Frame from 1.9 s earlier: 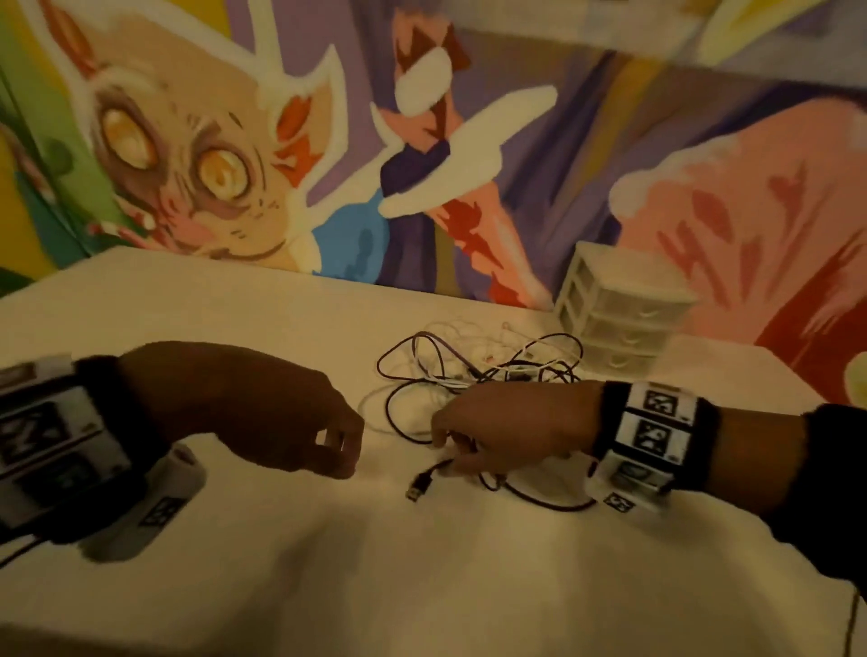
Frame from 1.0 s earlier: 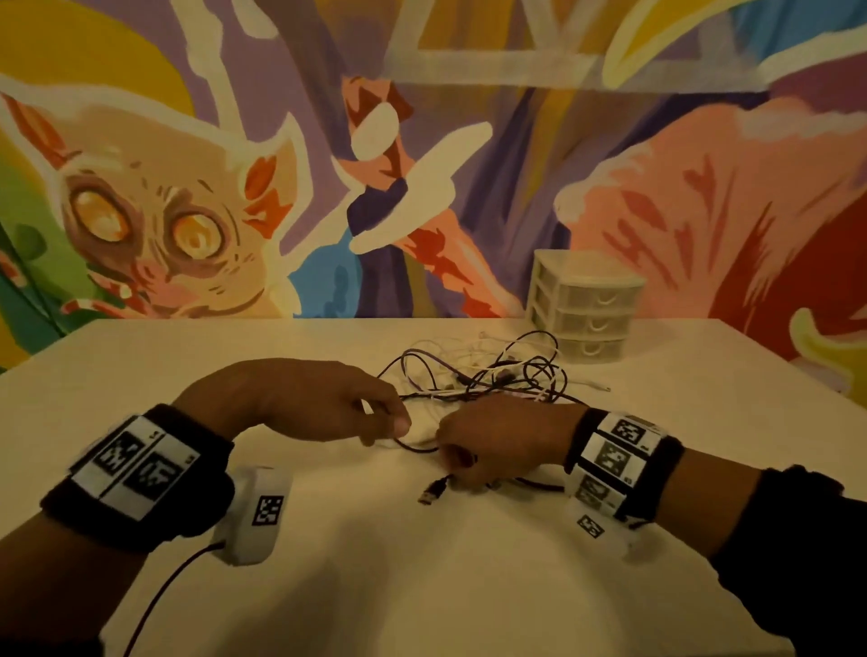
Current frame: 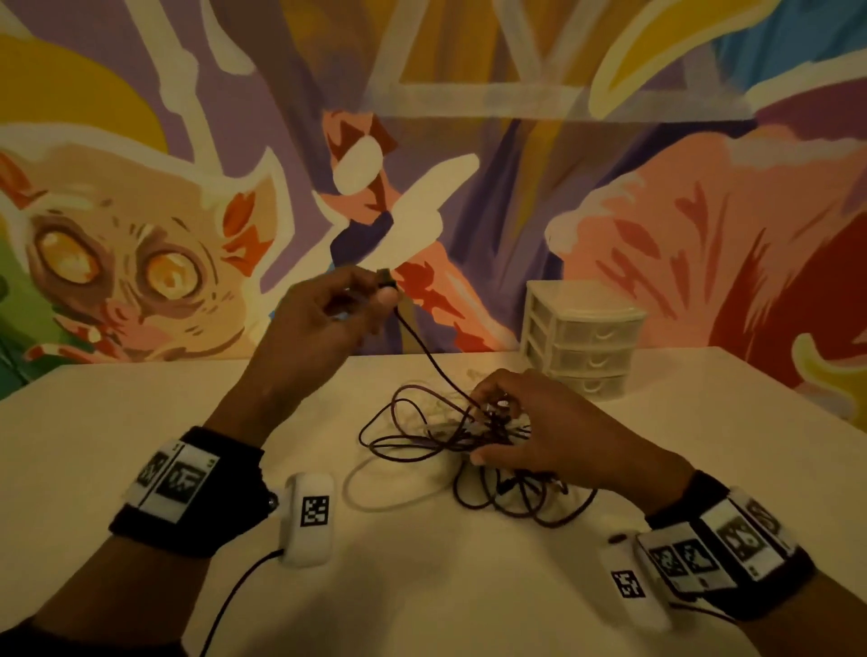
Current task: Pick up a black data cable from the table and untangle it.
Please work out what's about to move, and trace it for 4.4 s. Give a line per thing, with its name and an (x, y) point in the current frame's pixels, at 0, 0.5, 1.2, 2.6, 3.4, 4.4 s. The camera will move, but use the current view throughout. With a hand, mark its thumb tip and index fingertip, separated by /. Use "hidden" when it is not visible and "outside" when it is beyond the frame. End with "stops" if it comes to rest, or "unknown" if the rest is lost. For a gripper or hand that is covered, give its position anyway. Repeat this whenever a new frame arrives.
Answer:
black USB data cable: (436, 366) (435, 377) (368, 418) (397, 382) (373, 407) (340, 395)
tangle of black and white cables: (474, 447) (476, 443) (454, 451) (469, 440) (453, 449) (470, 441)
left hand: (391, 296)/(389, 297) (367, 325)/(380, 333) (314, 334)/(328, 335) (327, 332)/(349, 341) (281, 322)/(305, 326) (209, 315)/(236, 314)
right hand: (475, 457)/(472, 405) (477, 356)/(479, 341) (445, 466)/(443, 468) (493, 411)/(456, 404) (442, 463)/(432, 451) (451, 426)/(441, 422)

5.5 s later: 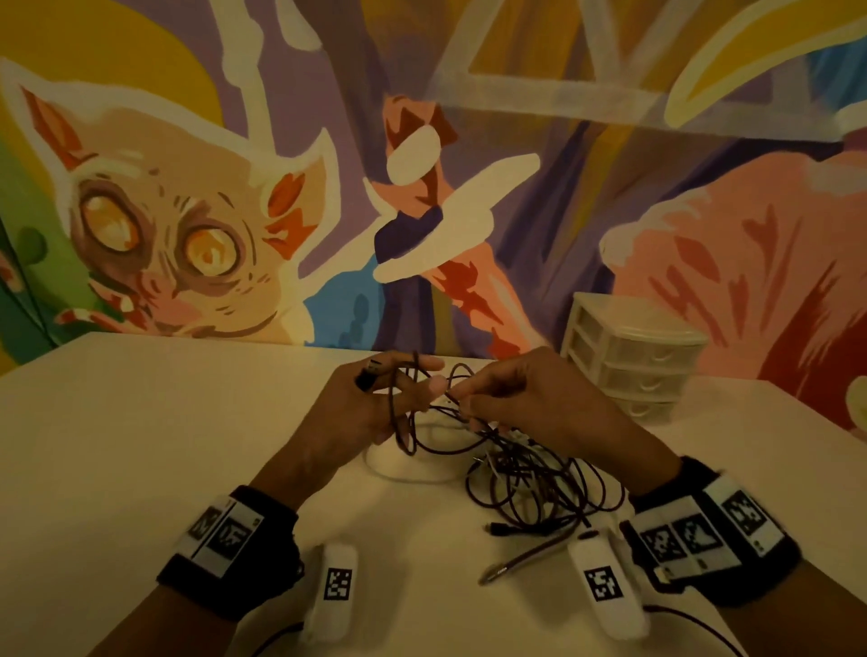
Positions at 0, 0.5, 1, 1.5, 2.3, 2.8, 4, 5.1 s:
black USB data cable: (413, 420) (409, 363) (469, 270) (444, 354) (430, 344) (441, 349) (477, 381) (471, 403)
tangle of black and white cables: (522, 474) (505, 477) (509, 416) (500, 466) (497, 455) (514, 466) (510, 454) (504, 443)
left hand: (439, 378)/(439, 369) (349, 312)/(347, 324) (375, 332)/(363, 341) (429, 363)/(431, 375) (356, 329)/(372, 352) (372, 332)/(386, 357) (485, 276)/(522, 311) (275, 298)/(278, 306)
right hand: (465, 402)/(454, 394) (487, 467)/(473, 439) (548, 297)/(537, 282) (467, 391)/(484, 373) (524, 423)/(512, 390) (459, 377)/(450, 377) (535, 465)/(517, 377) (697, 492)/(724, 549)

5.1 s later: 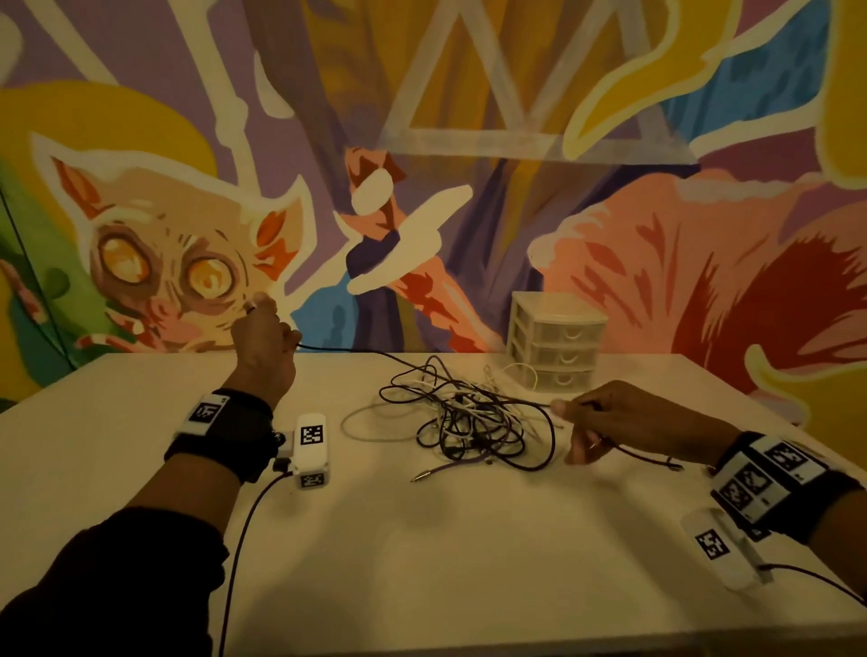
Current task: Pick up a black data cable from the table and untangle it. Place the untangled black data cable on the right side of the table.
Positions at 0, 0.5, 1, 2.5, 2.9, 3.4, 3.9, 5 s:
black USB data cable: (413, 366) (448, 396) (515, 313) (435, 490) (431, 466) (425, 456) (425, 458) (434, 446)
tangle of black and white cables: (463, 417) (463, 417) (463, 417) (463, 417) (464, 432) (457, 422) (457, 422) (456, 338)
left hand: (271, 306)/(275, 311) (247, 302)/(261, 301) (317, 253)/(339, 259) (384, 390)/(388, 405) (381, 377)/(386, 396) (382, 374)/(389, 391) (382, 377)/(387, 395) (379, 371)/(382, 389)
right hand: (553, 405)/(579, 443) (613, 395)/(598, 405) (703, 276)/(698, 283) (459, 455)/(455, 459) (469, 418)/(457, 425) (473, 369)/(461, 375) (466, 383)/(471, 383) (461, 220)/(472, 235)

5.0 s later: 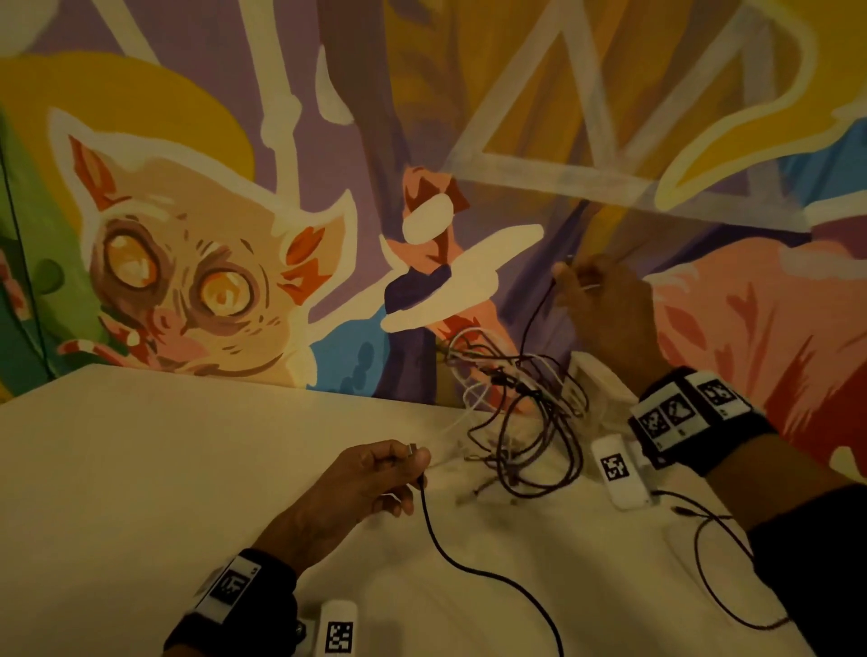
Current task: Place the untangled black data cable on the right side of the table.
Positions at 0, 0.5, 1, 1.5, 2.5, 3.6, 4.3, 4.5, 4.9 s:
black USB data cable: (494, 576) (499, 552) (502, 571) (500, 613) (505, 599) (485, 593) (509, 584) (519, 568) (497, 573)
black USB data cable: (531, 322) (558, 313) (443, 446) (443, 445) (506, 362) (477, 408) (524, 403) (543, 392) (517, 361)
tangle of black and white cables: (522, 413) (510, 469) (501, 497) (501, 497) (501, 497) (501, 497) (501, 497) (507, 509) (532, 476)
left hand: (428, 455)/(423, 473) (416, 442)/(416, 459) (413, 451)/(416, 441) (408, 426)/(420, 424) (365, 394)/(379, 388) (440, 375)/(432, 381) (507, 394)/(508, 388) (527, 373)/(529, 362) (468, 339)/(452, 346)
right hand: (552, 269)/(559, 288) (641, 203)/(635, 213) (446, 464)/(459, 455) (453, 485)/(458, 457) (568, 392)/(564, 390) (526, 433)/(520, 415) (513, 442)/(521, 428) (499, 450)/(492, 436) (567, 398)/(565, 395)

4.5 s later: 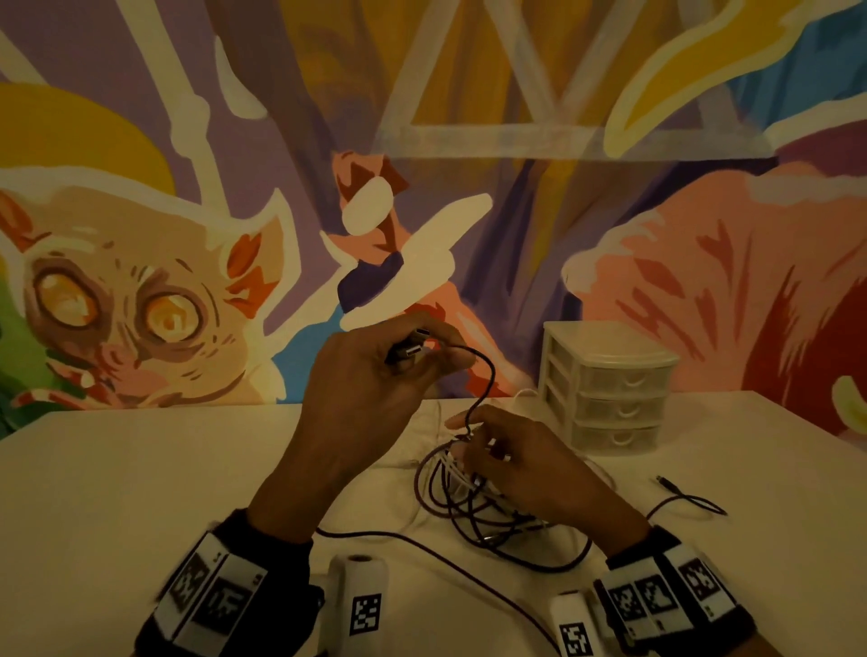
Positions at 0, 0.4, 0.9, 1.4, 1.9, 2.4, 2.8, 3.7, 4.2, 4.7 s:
black USB data cable: (467, 574) (452, 580) (465, 602) (466, 603) (466, 603) (460, 604) (464, 598) (464, 601) stops
black USB data cable: (489, 373) (458, 342) (514, 425) (548, 387) (551, 390) (521, 350) (555, 378) (504, 368) (534, 375) (531, 363)
tangle of black and white cables: (488, 499) (509, 461) (509, 483) (496, 483) (493, 487) (501, 483) (504, 482) (500, 492) stops
left hand: (460, 355)/(460, 342) (394, 328)/(382, 337) (494, 440)/(451, 423) (449, 416)/(435, 421) (449, 412)/(437, 426) (456, 425)/(443, 423) (470, 434)/(470, 405) (474, 421)/(462, 416) (472, 415)/(469, 417) (474, 414)/(457, 420)
right hand: (457, 441)/(450, 427) (522, 374)/(521, 371) (501, 392)/(514, 393) (586, 339)/(592, 336) (514, 401)/(504, 402) (565, 346)/(545, 352) (527, 387)/(530, 377) (523, 379)/(525, 357) (503, 399)/(508, 377) (548, 373)/(542, 374)

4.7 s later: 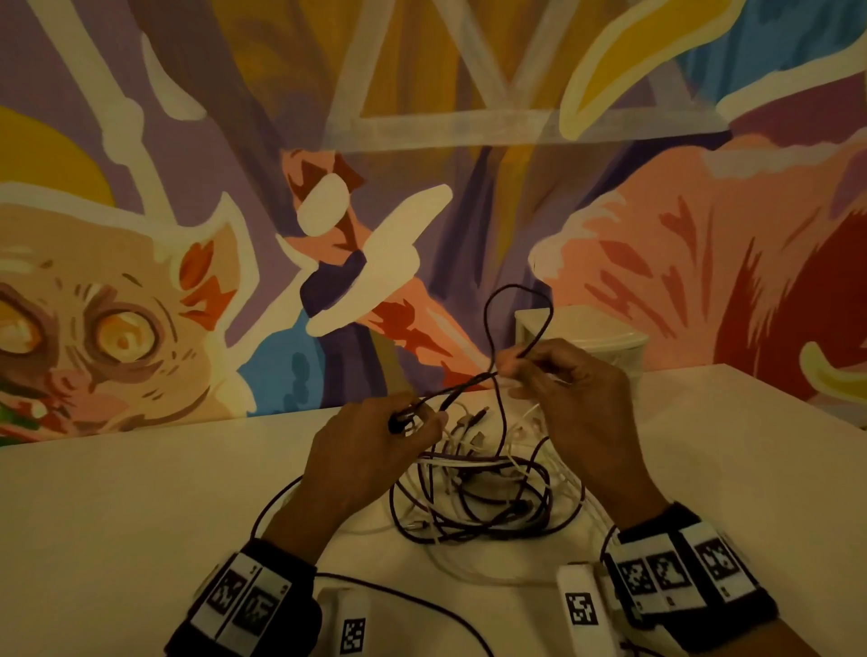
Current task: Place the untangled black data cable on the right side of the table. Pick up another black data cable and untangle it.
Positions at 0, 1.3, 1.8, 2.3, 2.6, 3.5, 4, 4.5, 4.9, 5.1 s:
black USB data cable: (433, 607) (431, 602) (410, 593) (436, 586) (404, 656) outside outside (475, 388) (518, 332) (563, 327)
black USB data cable: (494, 355) (552, 373) (529, 358) (498, 263) (564, 254) (309, 497) (368, 433) (509, 390) (551, 330) (608, 320)
tangle of black and white cables: (474, 485) (485, 498) (480, 490) (485, 501) stops
left hand: (441, 412)/(426, 419) (433, 418)/(426, 420) (420, 409)/(405, 410) (212, 307)/(198, 329) (50, 230)/(73, 261) (249, 258)/(283, 313) (174, 259)/(251, 318) (26, 215)/(121, 266) (54, 229)/(148, 280) (94, 264)/(180, 313)
right hand: (511, 363)/(505, 365) (620, 303)/(598, 312) (579, 315)/(564, 281) (639, 307)/(622, 326) (760, 285)/(740, 287) (271, 549)/(275, 520) (410, 462)/(417, 501) (612, 406)/(630, 434) (809, 339)/(793, 334) outside

